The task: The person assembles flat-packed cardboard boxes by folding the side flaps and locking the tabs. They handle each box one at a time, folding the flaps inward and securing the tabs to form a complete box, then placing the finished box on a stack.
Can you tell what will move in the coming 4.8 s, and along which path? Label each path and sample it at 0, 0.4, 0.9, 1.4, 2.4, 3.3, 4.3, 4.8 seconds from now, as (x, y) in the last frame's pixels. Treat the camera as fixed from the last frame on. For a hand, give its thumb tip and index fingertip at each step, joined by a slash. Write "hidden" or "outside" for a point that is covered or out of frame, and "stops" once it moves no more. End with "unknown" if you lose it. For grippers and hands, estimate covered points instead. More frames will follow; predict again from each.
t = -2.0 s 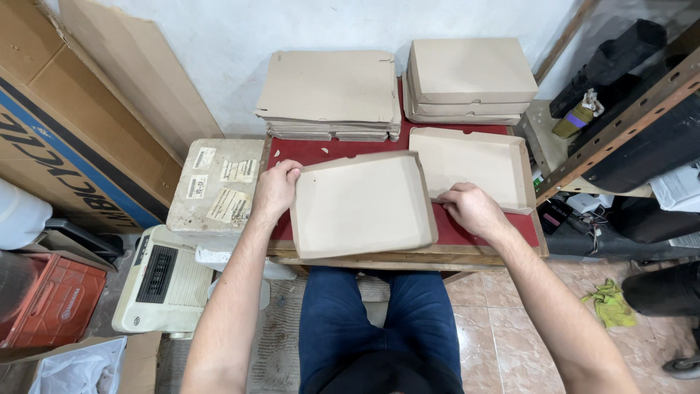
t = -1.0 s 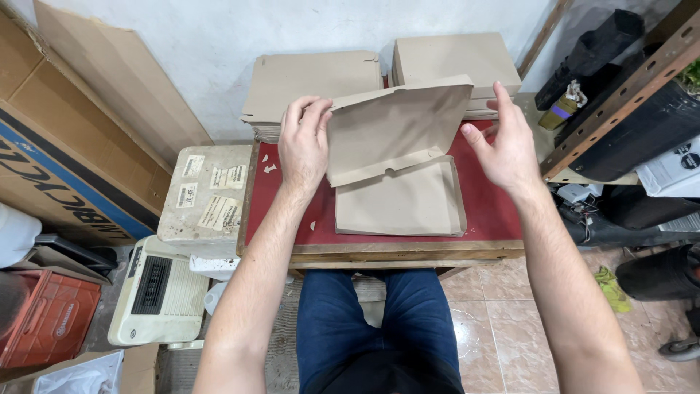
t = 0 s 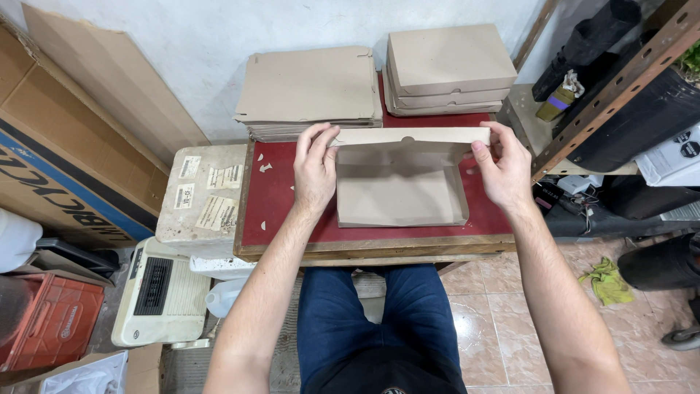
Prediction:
brown cardboard box lid: (407, 147) (400, 159) stops
left hand: (334, 143)/(337, 128) (344, 182)/(326, 157) (354, 200)/(337, 179) (351, 201)/(340, 182) (342, 203)/(335, 180) (343, 204)/(338, 191) (347, 201)/(339, 195) (344, 189)/(338, 186)
right hand: (478, 142)/(483, 125) (459, 180)/(472, 157) (454, 189)/(466, 168) (456, 187)/(461, 167) (467, 186)/(468, 184) stops

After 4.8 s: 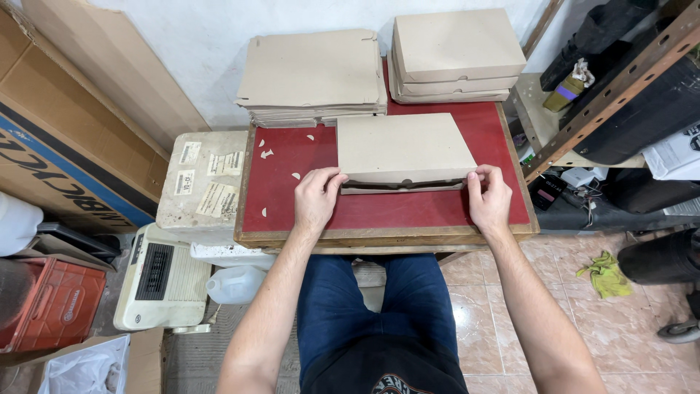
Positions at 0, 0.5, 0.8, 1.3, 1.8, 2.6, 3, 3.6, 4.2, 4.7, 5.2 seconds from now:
brown cardboard box lid: (402, 147) (408, 146) (406, 148) (399, 153) (387, 156) (375, 154) (376, 153) (371, 152) stops
brown cardboard box base tray: (402, 188) (415, 180) (412, 187) (417, 191) hidden hidden hidden hidden hidden hidden hidden
left hand: (346, 175)/(340, 172) (357, 185)/(354, 181) (352, 188)/(350, 184) (357, 194)/(356, 186) (454, 184)/(464, 170) (435, 186)/(446, 174) (423, 193)/(447, 164) (431, 177)/(443, 172) (435, 173)/(441, 171) (436, 178)/(437, 179) (438, 177)/(431, 177)
right hand: (471, 174)/(475, 171) (471, 174)/(477, 169) (468, 176)/(480, 166) (463, 182)/(466, 174) (457, 189)/(460, 177) (448, 191)/(448, 181) (447, 186)/(446, 181) (443, 193)/(440, 181) (440, 197)/(436, 187) (443, 199)/(438, 192) (444, 200)/(442, 199)

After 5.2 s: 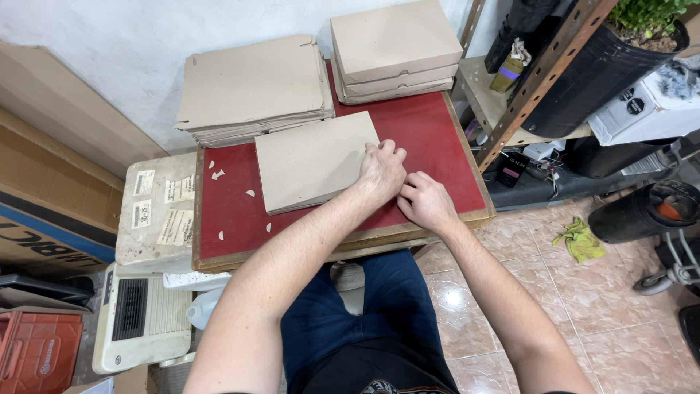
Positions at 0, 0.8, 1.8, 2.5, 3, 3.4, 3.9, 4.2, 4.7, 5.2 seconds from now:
brown cardboard box lid: (319, 160) (317, 162) (309, 164) (310, 162) (310, 161) (310, 162) (300, 165) (308, 167) (328, 175) (329, 175)
left hand: (392, 174)/(388, 175) (396, 174)/(395, 178) (380, 179)/(373, 184) (374, 182)/(378, 173) (371, 183)/(378, 171) (363, 188)/(370, 172) (341, 203)/(334, 170) (346, 202)/(336, 177) (323, 166)/(310, 145) (326, 168)/(315, 146)
right hand: (401, 196)/(400, 195) (402, 196)/(400, 195) (390, 199)/(389, 198) (389, 194)/(377, 190) (389, 194)/(375, 189) (390, 191)/(382, 184) (371, 192)/(360, 175) (371, 190)/(368, 181) (336, 168)/(342, 141) (330, 171)/(337, 141)

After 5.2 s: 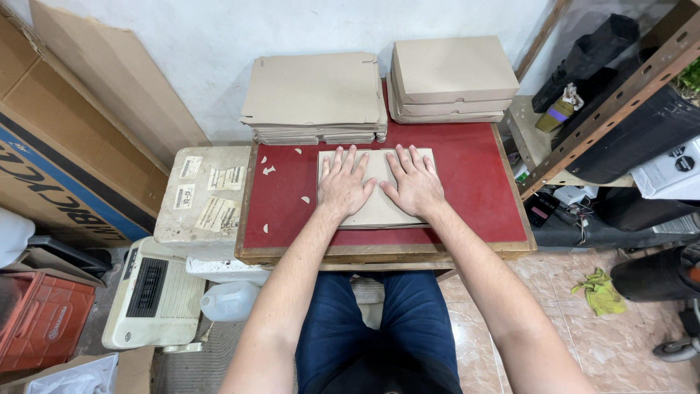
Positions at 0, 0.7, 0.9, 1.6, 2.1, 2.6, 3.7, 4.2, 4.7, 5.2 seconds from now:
brown cardboard box lid: (376, 187) (380, 188) (378, 188) (379, 187) (409, 147) (429, 142) (461, 55) stops
left hand: (375, 179)/(366, 157) (360, 182)/(341, 158) (362, 188)/(349, 164) (353, 193)/(330, 171) (337, 161)/(327, 143) (366, 188)/(355, 163) (419, 113)/(415, 77) (424, 112)/(425, 76) (436, 145)/(438, 122) (352, 172)/(353, 166)
right hand: (380, 183)/(389, 156) (396, 179)/(421, 153) (394, 182)/(411, 156) (406, 189)/(427, 165) (494, 144)/(486, 131) (486, 172)/(505, 156) (485, 119)/(505, 89) (486, 119)/(507, 90) (459, 138)/(464, 124) (383, 155)/(382, 151)

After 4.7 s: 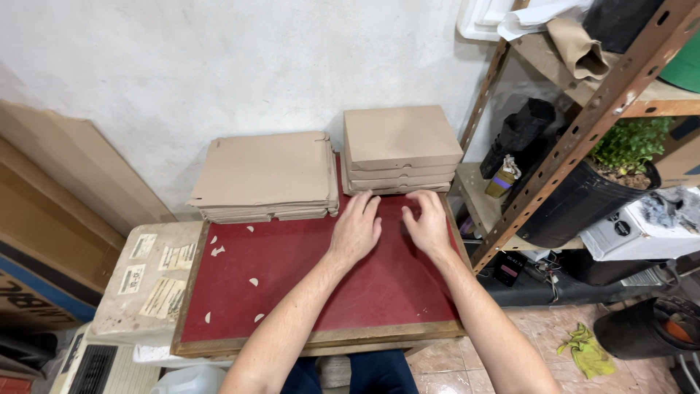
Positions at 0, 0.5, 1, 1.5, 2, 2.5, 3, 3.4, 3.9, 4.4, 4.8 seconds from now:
flat die-cut cardboard box blank: (264, 169) (264, 169) (264, 169) (260, 166) (259, 165) (257, 164) (257, 170) (275, 220) (331, 266) (368, 275) (349, 281)
left hand: (379, 218)/(379, 196) (296, 249)/(297, 243) (283, 252)/(287, 249) (280, 254)/(284, 250) (278, 255)/(282, 251) (278, 255)/(282, 252) (268, 247)/(271, 243) (157, 228)/(196, 222) (271, 259)/(266, 237) (249, 317)/(250, 268) (243, 257)/(243, 253)
right hand: (403, 209)/(405, 196) (324, 232)/(322, 228) (301, 196)/(301, 194) (303, 203)/(304, 203) (299, 202)/(289, 192) (294, 199)/(287, 198) (289, 210)/(289, 211) (328, 261)/(321, 256) (342, 271)/(344, 245) (358, 276)/(367, 246) (339, 283)/(352, 254)

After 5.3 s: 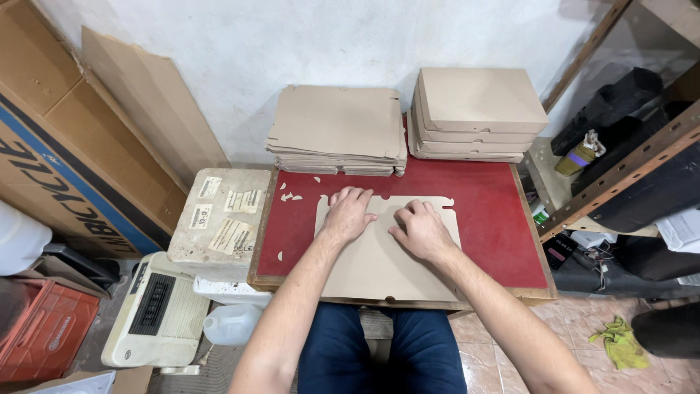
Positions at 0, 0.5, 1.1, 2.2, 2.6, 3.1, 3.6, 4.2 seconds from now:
flat die-cut cardboard box blank: (387, 247) (384, 246) (385, 254) (386, 290) (409, 279) (412, 285) (411, 288) (419, 295)
left hand: (375, 218)/(371, 192) (372, 215)/(371, 194) (359, 220)/(365, 210) (366, 221)/(371, 203) (359, 211)/(366, 204) (383, 224)/(379, 201) (378, 214)/(377, 215) (382, 230)/(378, 230)
right hand: (393, 230)/(397, 217) (392, 210)/(391, 193) (407, 216)/(401, 208) (383, 241)/(381, 219) (398, 233)/(404, 203) (399, 238)/(399, 196) (414, 216)/(412, 211) (422, 227)/(414, 221)

